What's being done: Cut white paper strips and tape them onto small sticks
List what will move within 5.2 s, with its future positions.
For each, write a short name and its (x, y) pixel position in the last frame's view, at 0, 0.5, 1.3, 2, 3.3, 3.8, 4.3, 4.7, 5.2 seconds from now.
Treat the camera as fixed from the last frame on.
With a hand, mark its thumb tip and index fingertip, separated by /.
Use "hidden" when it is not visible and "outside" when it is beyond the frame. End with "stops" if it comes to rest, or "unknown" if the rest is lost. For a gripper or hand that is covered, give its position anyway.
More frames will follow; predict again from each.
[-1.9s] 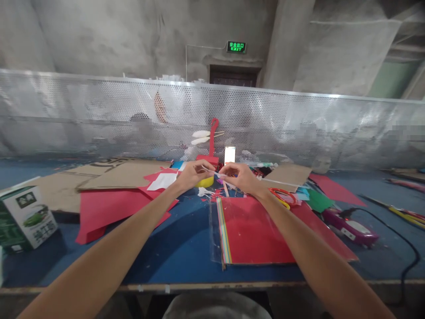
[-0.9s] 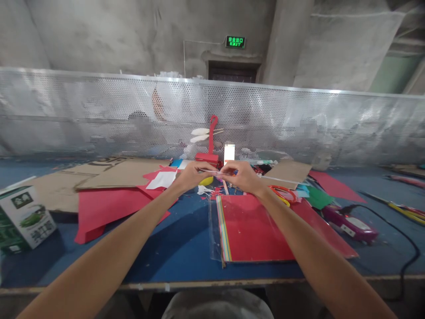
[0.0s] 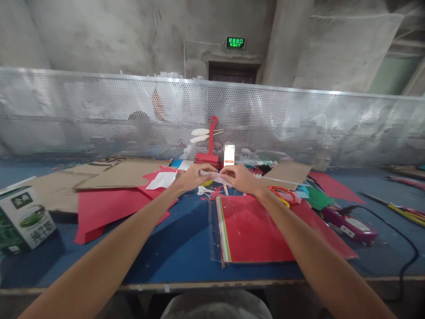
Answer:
small white paper strip: (216, 177) (216, 186) (221, 185) (221, 181) (214, 177) (216, 182) (218, 180) stops
left hand: (216, 176)/(218, 175) (216, 186)/(216, 188) (217, 185)/(215, 188) (217, 188)/(216, 188) (217, 174)/(216, 171) (214, 175)/(216, 174) (218, 176)/(221, 176) (215, 174)/(217, 173) (214, 179)/(218, 176)
right hand: (220, 176)/(220, 179) (221, 186)/(219, 185) (225, 186)/(218, 187) (222, 177)/(222, 178) (213, 182)/(213, 170) (218, 184)/(217, 175) (218, 181)/(221, 182) (217, 183)/(218, 182) (221, 181)/(220, 181)

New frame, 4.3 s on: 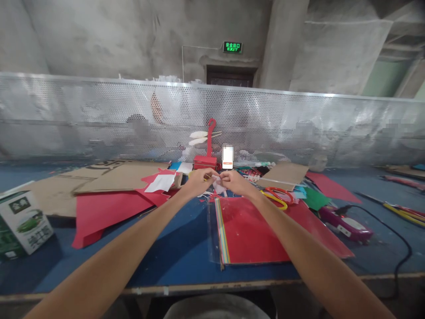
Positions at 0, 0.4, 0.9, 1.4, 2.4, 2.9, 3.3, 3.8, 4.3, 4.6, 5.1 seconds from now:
left hand: (216, 178)/(219, 178) (214, 176)/(216, 176) (212, 181)/(216, 178) (215, 184)/(214, 185) stops
right hand: (216, 183)/(219, 184) (216, 185)/(216, 185) (220, 183)/(219, 183) (217, 193)/(213, 183) (218, 179)/(216, 182) (217, 180)/(215, 181) (217, 179)/(217, 181) (217, 179)/(217, 180) (218, 176)/(223, 187) (217, 178)/(219, 184) (217, 181)/(216, 180)

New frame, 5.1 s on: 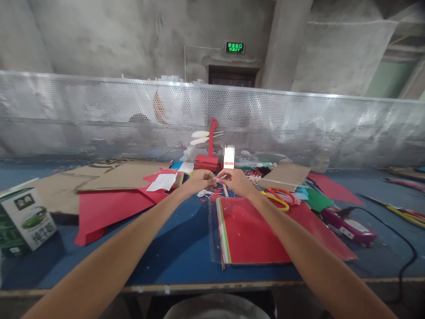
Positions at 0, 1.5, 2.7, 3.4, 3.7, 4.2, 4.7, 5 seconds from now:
right hand: (218, 181)/(217, 179) (221, 178)/(224, 188) (217, 179)/(218, 183) (220, 180)/(219, 179) (218, 180)/(219, 180) (219, 176)/(226, 186) (216, 184)/(216, 182) (217, 179)/(219, 182)

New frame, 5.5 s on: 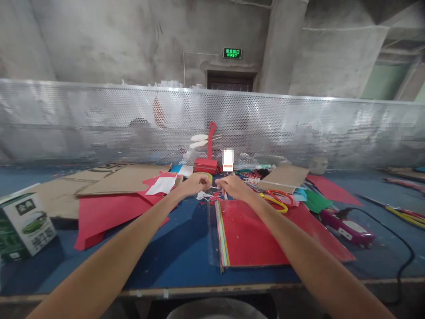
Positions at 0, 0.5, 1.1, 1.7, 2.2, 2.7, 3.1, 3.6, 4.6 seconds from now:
white paper sheet: (161, 185) (161, 185) (161, 185) (161, 185) (167, 183) (167, 183) (205, 178) (216, 174) (210, 177)
left hand: (210, 187)/(209, 189) (202, 194)/(200, 192) (204, 198)/(207, 190) (204, 190)/(205, 189) (171, 183)/(169, 175) (168, 178)/(171, 171) (203, 172)/(207, 165) (212, 176)/(209, 166) (216, 178)/(220, 177)
right hand: (215, 181)/(221, 194) (216, 183)/(220, 192) (217, 188)/(223, 194) (217, 189)/(221, 194) (218, 189)/(220, 194) (217, 189)/(220, 194) (211, 179)/(210, 173) (221, 174)/(219, 172) (220, 174)/(222, 175)

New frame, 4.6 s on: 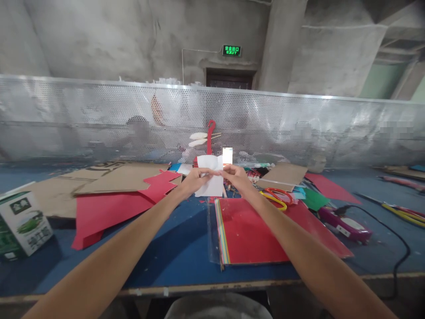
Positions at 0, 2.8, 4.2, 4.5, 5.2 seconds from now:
white paper sheet: (210, 175) (188, 158) (189, 159) (188, 157) (193, 158)
yellow-handled scissors: (272, 199) (234, 181) (231, 181) stops
left hand: (215, 176)/(219, 176) (203, 166)/(200, 155) (204, 166)/(201, 155) (203, 166)/(199, 154) (207, 167)/(199, 150)
right hand: (220, 172)/(222, 173) (228, 186)/(234, 187) (224, 186)/(231, 188) (223, 184)/(228, 187) (223, 184)/(227, 186)

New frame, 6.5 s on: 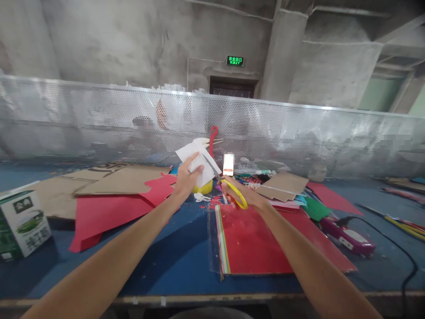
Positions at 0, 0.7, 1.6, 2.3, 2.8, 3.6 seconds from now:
white paper sheet: (198, 162) (197, 164) (203, 166) (205, 170) (205, 172) (171, 189)
yellow-handled scissors: (228, 183) (225, 183) (226, 181) (228, 179) (232, 179) (271, 201)
long white paper strip: hidden hidden hidden (217, 159) (219, 164) (213, 192)
left hand: (203, 166)/(200, 154) (203, 166)/(201, 155) (210, 170)/(207, 158) (213, 173)/(212, 161) (211, 174)/(212, 163) (178, 177)/(182, 171)
right hand: (221, 186)/(224, 190) (220, 185)/(222, 189) (218, 183)/(221, 189) (222, 178)/(222, 184) (223, 174)/(227, 182) (267, 199)/(265, 196)

